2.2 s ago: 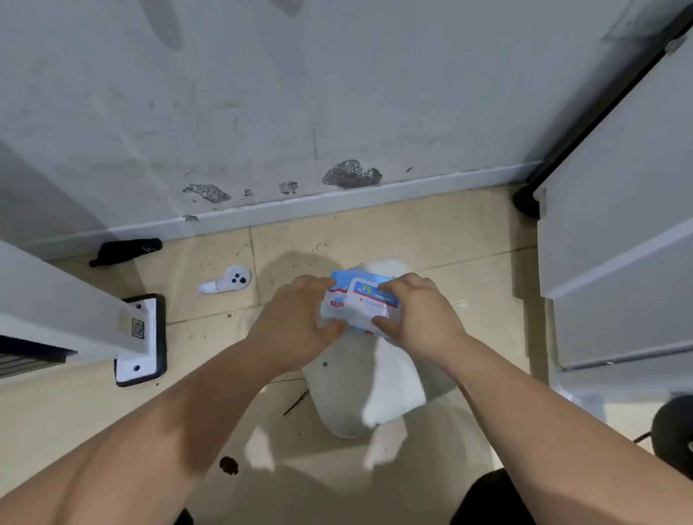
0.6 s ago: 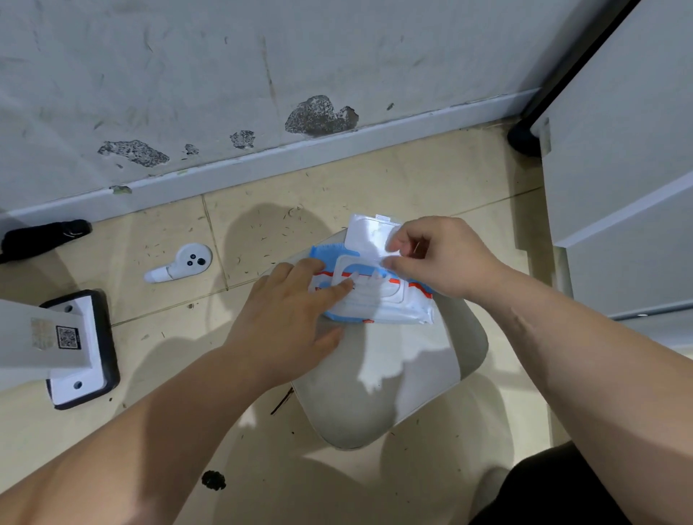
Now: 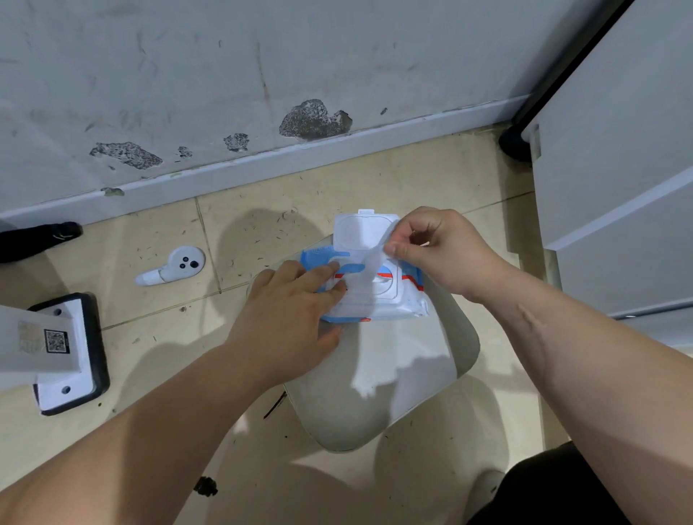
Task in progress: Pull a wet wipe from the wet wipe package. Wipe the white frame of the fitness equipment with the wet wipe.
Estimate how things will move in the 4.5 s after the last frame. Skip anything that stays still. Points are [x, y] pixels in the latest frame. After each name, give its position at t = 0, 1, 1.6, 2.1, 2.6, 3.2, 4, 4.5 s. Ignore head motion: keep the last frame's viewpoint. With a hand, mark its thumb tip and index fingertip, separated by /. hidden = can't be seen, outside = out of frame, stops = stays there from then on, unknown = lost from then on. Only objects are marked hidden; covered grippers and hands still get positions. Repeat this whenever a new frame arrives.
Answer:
blue and white wet wipe package: [363, 286] [401, 305] [388, 301] hidden hidden hidden hidden hidden
white wet wipe: [374, 263] [439, 260] [413, 252] [283, 32] hidden hidden hidden hidden
left hand: [334, 331]/[329, 299] [342, 281]/[359, 248] [352, 297]/[367, 271] [215, 16]/[232, 14] unknown
right hand: [389, 250]/[395, 252] [439, 231]/[446, 243] [410, 216]/[418, 230] [287, 17]/outside unknown

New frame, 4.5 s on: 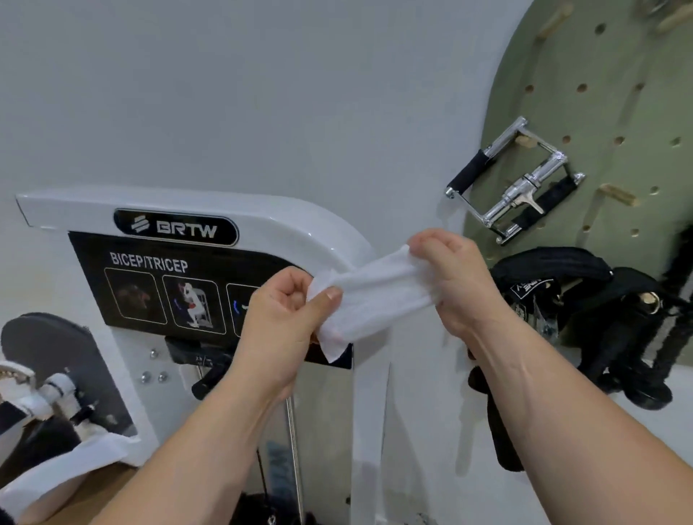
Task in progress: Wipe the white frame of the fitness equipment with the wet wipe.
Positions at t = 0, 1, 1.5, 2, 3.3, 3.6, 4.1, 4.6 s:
white wet wipe: [371, 297] [346, 283] [334, 252] [382, 307] [174, 217] [160, 220] [53, 202] [94, 207]
left hand: [334, 291]/[322, 296] [318, 293]/[305, 290] [322, 245]/[292, 217] [315, 255]/[290, 222] [95, 221]/[124, 197] [66, 218]/[80, 198] outside/[11, 198] outside/[15, 205]
right hand: [404, 251]/[408, 253] [346, 283]/[353, 233] [320, 262]/[335, 207] [352, 317]/[404, 260] [154, 238]/[177, 197] [139, 236]/[171, 202] [55, 214]/[61, 190] [83, 221]/[90, 181]

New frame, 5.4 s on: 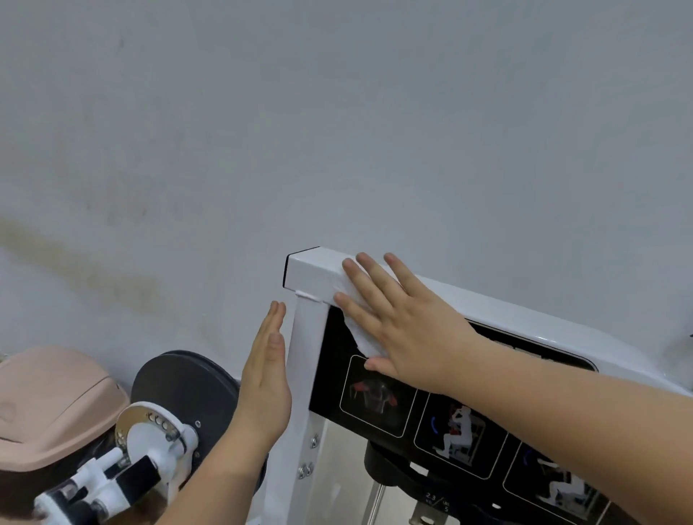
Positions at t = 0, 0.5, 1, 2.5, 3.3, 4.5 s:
white wet wipe: [362, 333] [320, 362] [301, 331] [464, 393] [618, 490] [589, 502]
left hand: [277, 328]/[283, 300] [275, 408]/[286, 376] [273, 406]/[287, 379] [402, 435]/[376, 377] [608, 517]/[535, 433] [543, 460]/[482, 389]
right hand: [357, 359]/[338, 285] [325, 405]/[295, 352] [306, 358]/[288, 303] [473, 426]/[441, 355] outside/[606, 453] outside/[592, 496]

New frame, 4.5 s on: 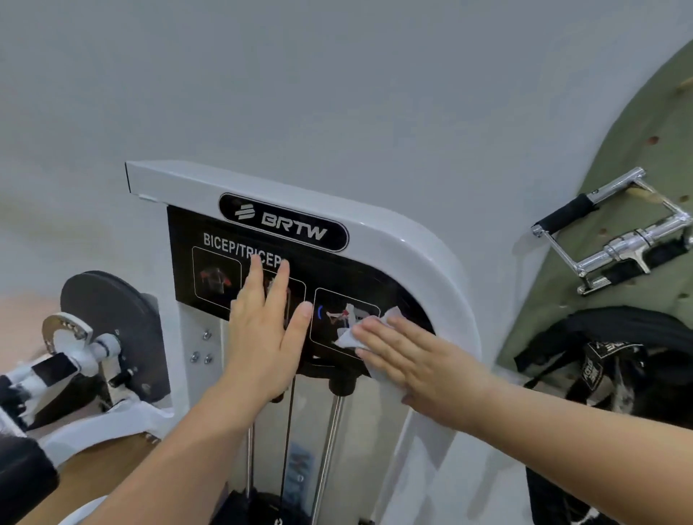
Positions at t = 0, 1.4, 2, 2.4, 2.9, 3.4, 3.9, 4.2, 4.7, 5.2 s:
white wet wipe: [368, 342] [184, 212] [242, 224] [367, 251] [467, 375] [461, 338] [459, 325] [450, 417] [454, 434] [477, 401]
left hand: [302, 302]/[284, 262] [172, 266]/[165, 229] [215, 230]/[209, 191] [341, 264]/[330, 218] [467, 336]/[456, 283] [485, 332]/[472, 287] [440, 340]/[462, 289] [450, 337]/[463, 288] [457, 353]/[455, 290] [433, 451]/[455, 375]
right hand: [389, 390]/[359, 333] [182, 200]/[178, 153] [227, 212]/[224, 162] [357, 263]/[358, 200] [446, 388]/[496, 341] [466, 355]/[475, 308] [483, 329]/[477, 292] [464, 421]/[462, 391] [452, 429]/[462, 399] [483, 422]/[472, 380]

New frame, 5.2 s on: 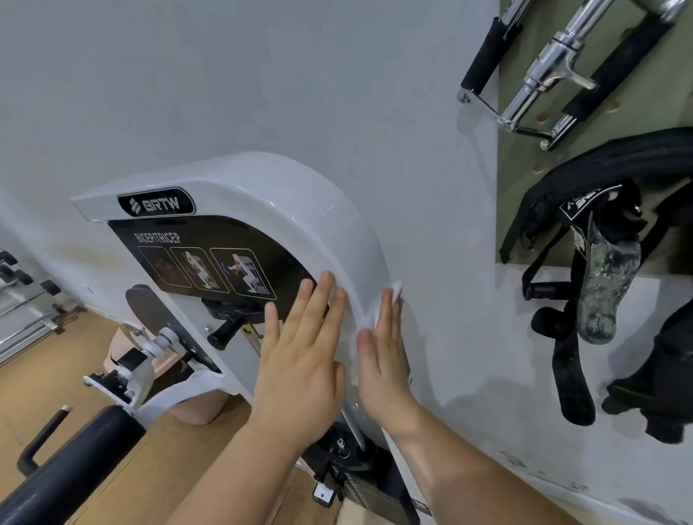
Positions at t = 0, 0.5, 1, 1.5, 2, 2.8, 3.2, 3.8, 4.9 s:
white wet wipe: [377, 308] [372, 335] [380, 344] [392, 368] [390, 376] [408, 407] [420, 446] [421, 467] [409, 450]
left hand: [328, 363]/[336, 290] [332, 389]/[350, 328] [345, 397]/[353, 336] [371, 405]/[360, 362] [384, 423]/[373, 384] [397, 452]/[393, 424] [404, 475]/[401, 447] [406, 494]/[402, 462] [409, 503]/[403, 471]
right hand: [363, 327]/[388, 289] [358, 329]/[384, 295] [354, 340]/[387, 309] [374, 369]/[394, 313] [374, 381]/[388, 319] [395, 437]/[402, 357] [409, 466]/[419, 401] [420, 495]/[417, 423] [409, 460]/[420, 427]

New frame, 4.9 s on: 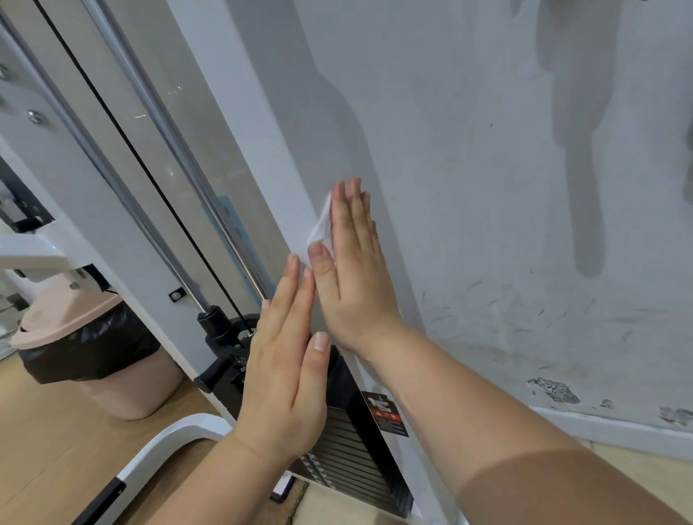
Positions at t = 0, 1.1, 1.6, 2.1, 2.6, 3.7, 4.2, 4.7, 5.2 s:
white wet wipe: [322, 229] [427, 435] [445, 463] [448, 472] hidden [331, 233] outside outside hidden
left hand: [319, 327]/[309, 270] [384, 444]/[403, 391] [429, 484]/[446, 435] [433, 494]/[449, 445] [429, 485]/[448, 441] [309, 295]/[289, 222] [202, 42]/outside outside outside
right hand: [318, 238]/[343, 187] [429, 432]/[443, 412] [442, 468]/[453, 450] [447, 477]/[457, 459] [444, 479]/[456, 472] [326, 238]/[353, 192] outside outside outside

